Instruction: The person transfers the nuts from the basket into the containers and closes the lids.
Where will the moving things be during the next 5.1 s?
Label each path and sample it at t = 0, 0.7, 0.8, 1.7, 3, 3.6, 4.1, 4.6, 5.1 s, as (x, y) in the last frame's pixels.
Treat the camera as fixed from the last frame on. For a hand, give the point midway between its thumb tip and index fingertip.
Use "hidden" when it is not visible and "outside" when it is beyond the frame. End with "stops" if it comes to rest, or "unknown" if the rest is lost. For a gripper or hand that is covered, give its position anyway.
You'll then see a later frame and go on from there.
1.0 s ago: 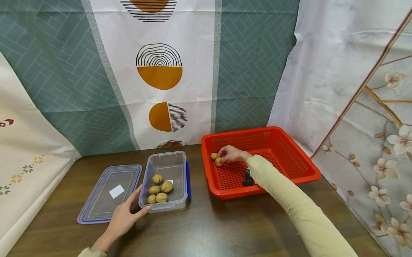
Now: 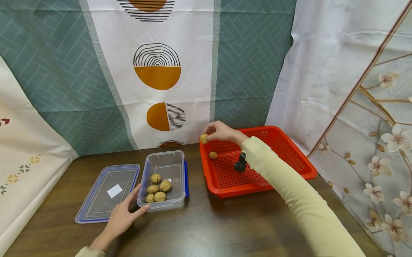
walnut: (204, 138) (164, 162) (163, 165) (162, 178) stops
walnut: (213, 156) (213, 156) (213, 156) (213, 156) (213, 156) (213, 157) (213, 153) (195, 139) (168, 160)
right hand: (202, 139) (163, 162) (161, 166) (161, 178) (210, 145) (212, 157) (212, 153) (194, 140) (167, 160)

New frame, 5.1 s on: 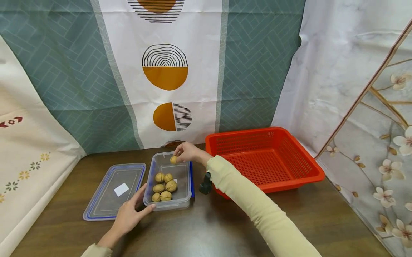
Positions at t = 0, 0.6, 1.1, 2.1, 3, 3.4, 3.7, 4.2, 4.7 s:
walnut: (174, 160) (164, 166) (164, 169) (168, 171) stops
left hand: (148, 194) (149, 194) (148, 194) (148, 194) (148, 193) (148, 194) (149, 194) (130, 188) (100, 194)
right hand: (173, 159) (163, 167) (162, 169) (164, 167) (168, 169) (176, 183) (184, 188) (186, 193) (186, 194)

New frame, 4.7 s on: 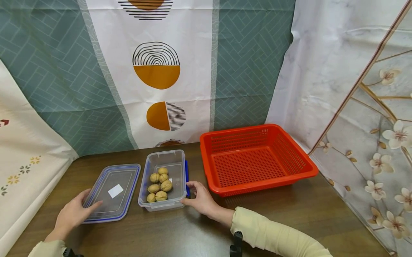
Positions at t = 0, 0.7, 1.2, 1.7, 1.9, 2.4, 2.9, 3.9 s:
clear plastic lid with blue trim: (111, 192) (111, 195) (107, 195) (106, 182) (119, 177) (151, 170) (163, 168) (157, 175)
left hand: (93, 196) (85, 207) (79, 208) (78, 195) (90, 189) (124, 178) (136, 177) (129, 173)
right hand: (181, 193) (181, 194) (181, 193) (181, 191) (179, 187) (175, 171) (185, 163) (185, 165)

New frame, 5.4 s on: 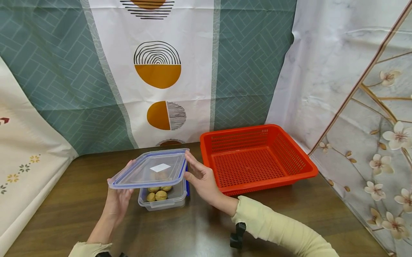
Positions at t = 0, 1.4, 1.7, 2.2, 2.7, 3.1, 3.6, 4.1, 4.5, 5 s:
clear plastic lid with blue trim: (153, 169) (149, 184) (149, 188) (148, 185) (162, 172) (164, 180) (158, 180) (160, 176) stops
left hand: (119, 168) (132, 158) (133, 159) (137, 163) (136, 172) (137, 179) (132, 179) (136, 179) (140, 178) (144, 177)
right hand: (182, 164) (145, 184) (151, 207) (160, 204) (174, 170) (179, 159) (174, 175) (178, 171) stops

